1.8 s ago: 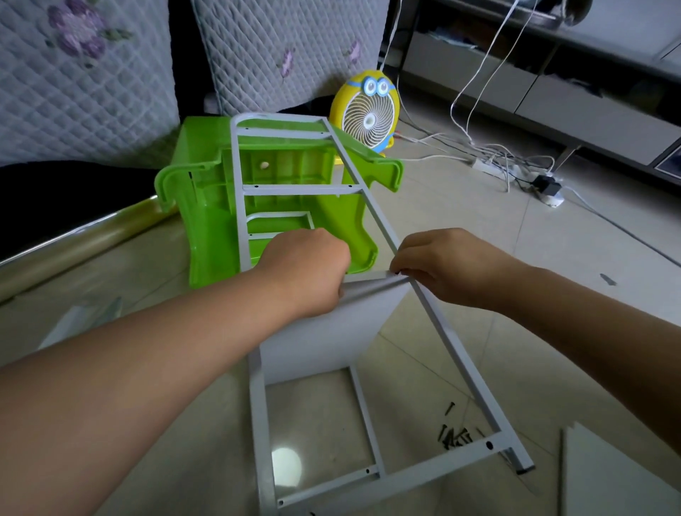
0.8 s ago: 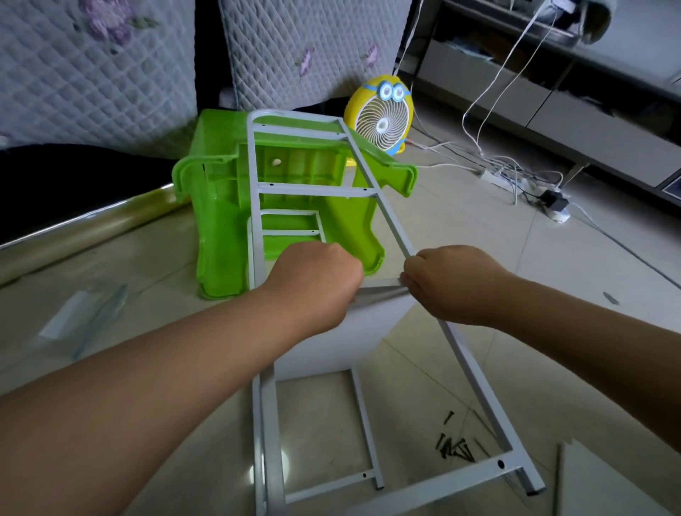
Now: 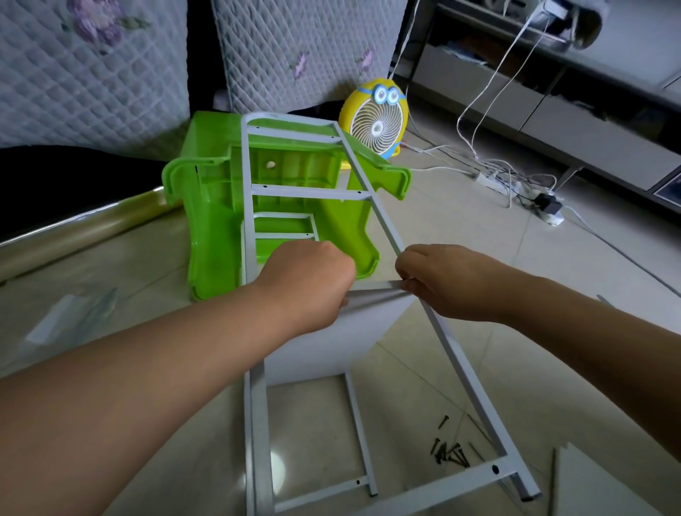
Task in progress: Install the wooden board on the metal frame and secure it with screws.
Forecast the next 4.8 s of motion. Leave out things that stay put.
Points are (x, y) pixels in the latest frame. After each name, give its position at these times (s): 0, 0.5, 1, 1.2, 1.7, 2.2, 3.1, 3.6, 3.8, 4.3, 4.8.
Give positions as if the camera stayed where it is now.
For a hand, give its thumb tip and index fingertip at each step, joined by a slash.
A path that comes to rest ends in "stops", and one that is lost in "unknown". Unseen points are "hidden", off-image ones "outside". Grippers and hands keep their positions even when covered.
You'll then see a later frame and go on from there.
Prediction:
small screwdriver with clear handle: (496, 446) (496, 446) (496, 446) (498, 443) (500, 441) (497, 469) (484, 310) (516, 233) (497, 249) (497, 249) (473, 242)
left hand: (349, 282)/(331, 284) (352, 285)/(333, 286) (349, 282)/(330, 282) (338, 280)/(322, 273) (393, 284)/(387, 273) (411, 283)/(400, 265) (380, 278)/(386, 268) (354, 275)/(350, 268) stops
right hand: (396, 272)/(395, 265) (413, 287)/(421, 286) (392, 266)/(418, 290) (456, 277)/(484, 303) (484, 444)/(489, 458) (495, 471)/(496, 462) (461, 314)/(458, 308) (440, 239)/(450, 225) (449, 248)/(447, 246) (464, 217)/(456, 243) (451, 216)/(442, 242)

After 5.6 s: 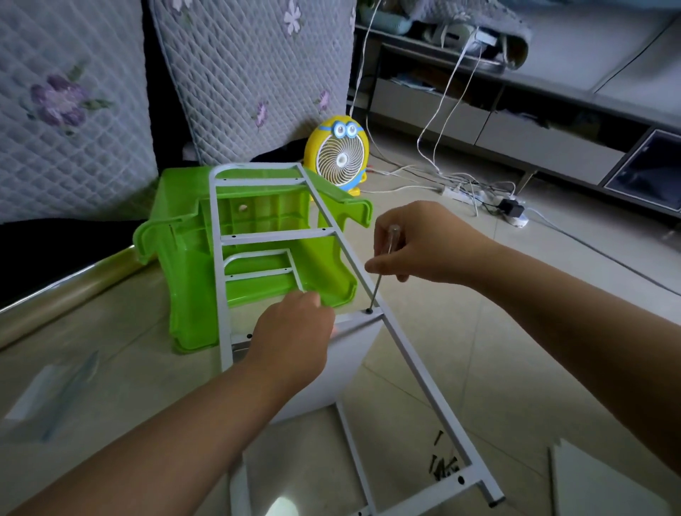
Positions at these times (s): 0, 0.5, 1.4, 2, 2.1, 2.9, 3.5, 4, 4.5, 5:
small screwdriver with clear handle: (384, 266) (389, 263) (394, 264) (385, 279) (383, 279) (385, 284) (387, 277) (441, 275) (496, 459) (493, 462)
left hand: (330, 307)/(328, 310) (341, 307)/(327, 310) (335, 312)/(321, 316) (342, 310)/(330, 308) (341, 309)/(327, 308) (300, 318)/(308, 319) (311, 316)/(316, 317) (309, 313)/(316, 314) (374, 326)/(368, 309) (365, 327)/(368, 295)
right hand: (362, 263)/(381, 261) (371, 228)/(381, 226) (380, 236)/(394, 230) (383, 264)/(381, 259) (375, 269)/(378, 256) (392, 262)/(403, 272) (371, 261)/(392, 255) (440, 272)/(458, 287) (498, 454)/(495, 460) (502, 465)/(499, 463)

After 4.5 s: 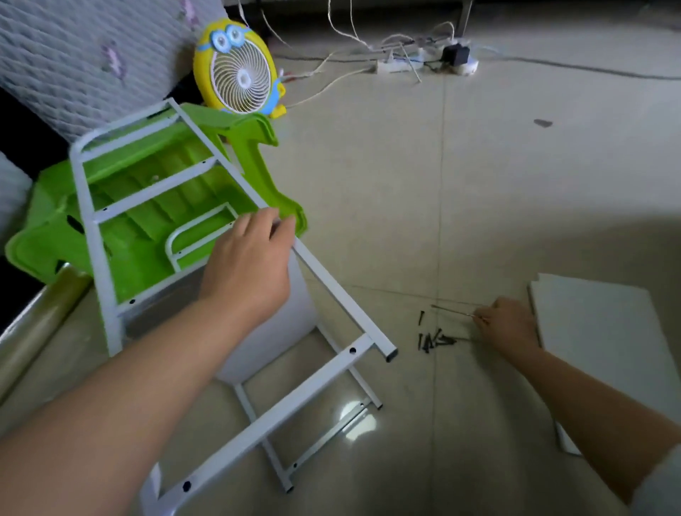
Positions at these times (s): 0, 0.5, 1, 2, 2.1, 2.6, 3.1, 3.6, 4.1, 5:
small screwdriver with clear handle: (473, 316) (474, 320) (455, 313) stops
black screw: hidden hidden hidden (166, 262) (162, 261) (149, 291) (138, 297) (137, 298) (147, 296) (144, 297)
left hand: (276, 249)/(277, 234) (270, 254)/(271, 219) (283, 248)/(276, 225) (143, 310)/(148, 281) (136, 315)/(146, 295) (127, 317)/(133, 320) (136, 315)/(113, 325) (125, 317)/(125, 341) (127, 313)/(119, 332) (129, 312)/(133, 331)
right hand: (476, 311)/(477, 317) (484, 319)/(483, 318) (441, 332)/(436, 331) (171, 252)/(171, 257) (168, 250)/(166, 257) (149, 281)/(162, 281) (141, 287)/(153, 289) (119, 283)/(133, 283) (136, 286)/(145, 288) (128, 312)/(113, 284)

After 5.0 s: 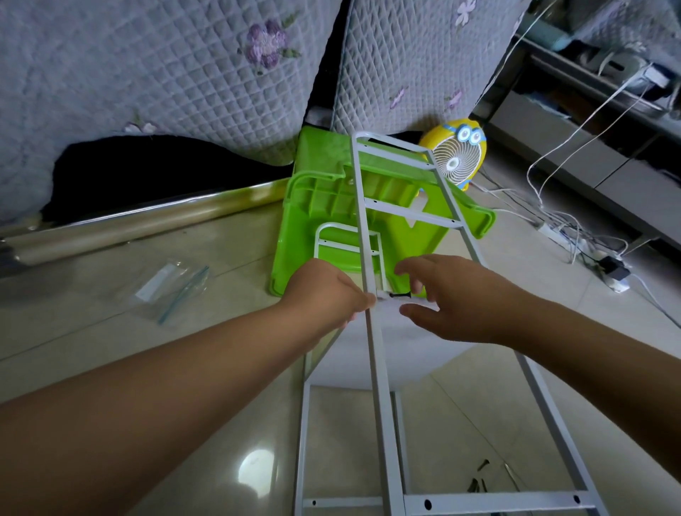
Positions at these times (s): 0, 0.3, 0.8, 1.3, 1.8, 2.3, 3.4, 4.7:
small screwdriver with clear handle: (515, 482) (515, 482) (515, 482) (515, 482) (515, 482) (515, 482) (515, 482) (523, 509)
left hand: (374, 293)/(363, 307) (376, 293)/(366, 307) (374, 297)/(362, 308) (375, 294)/(362, 304) (371, 294)/(360, 309) (370, 295)/(359, 308) (370, 295)/(358, 307) (520, 342)/(486, 345)
right hand: (388, 298)/(378, 266) (404, 299)/(400, 304) (391, 281)/(375, 285) (389, 279)/(381, 285) (390, 284)/(378, 273) (378, 278)/(401, 297) (376, 275)/(407, 301) outside

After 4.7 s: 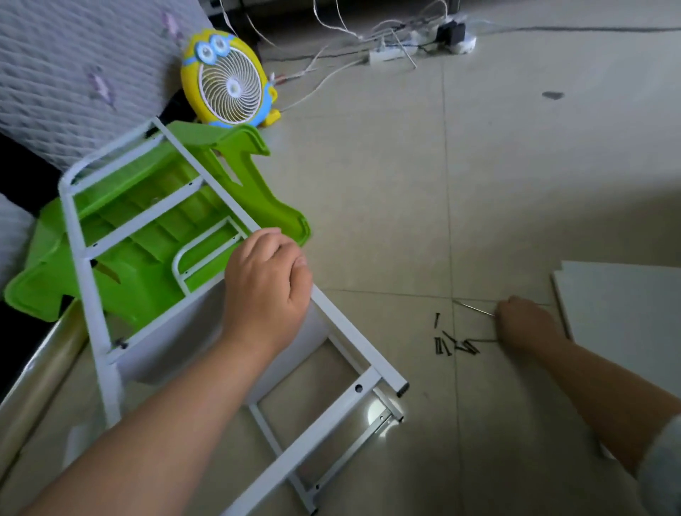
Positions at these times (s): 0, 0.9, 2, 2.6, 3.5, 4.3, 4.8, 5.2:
small screwdriver with clear handle: (493, 315) (53, 279) outside outside outside outside outside outside
black screw: (122, 345) hidden (111, 345) (130, 336) (127, 339) (102, 352) (135, 338) (109, 354)
left hand: (295, 253)/(296, 269) (129, 331)/(123, 321) (128, 346)/(121, 349) (128, 345)/(122, 348) (127, 361)/(96, 362) (126, 361)/(102, 350) (125, 365)/(97, 358) (126, 365)/(98, 361)
right hand: (506, 316)/(504, 313) (127, 237)/(114, 243) outside/(22, 282) (56, 248)/(50, 270) (37, 266)/(29, 272) outside (30, 251)/(44, 253) outside/(4, 270)

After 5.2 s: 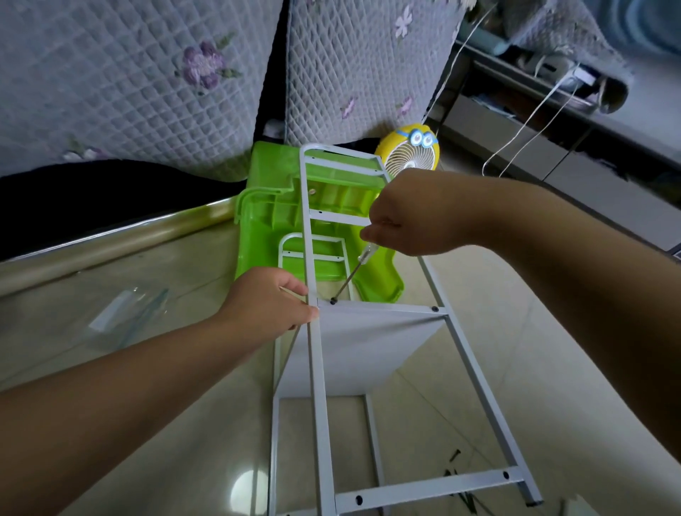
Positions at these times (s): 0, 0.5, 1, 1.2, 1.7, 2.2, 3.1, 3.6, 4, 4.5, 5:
small screwdriver with clear handle: (366, 254) (369, 255) (365, 251) (370, 254) (366, 261) (357, 261) (367, 265) (353, 288) (358, 281) (477, 295) (484, 437)
left hand: (319, 312)/(312, 296) (318, 311)/(310, 297) (319, 314)/(313, 298) (323, 309)/(315, 294) (317, 313)/(310, 297) (316, 314)/(309, 298) (318, 317)/(304, 309) (317, 320)/(308, 313) (318, 321)/(308, 313) (315, 306)/(313, 265) (422, 293)/(405, 278)
right hand: (350, 223)/(400, 233) (371, 231)/(369, 227) (364, 220)/(366, 221) (361, 229)/(375, 235) (371, 241)/(366, 234) (345, 230)/(359, 226) (366, 249)/(381, 247) (378, 248)/(391, 257) (365, 255)/(370, 257) (481, 292)/(486, 301) (487, 431)/(485, 440)

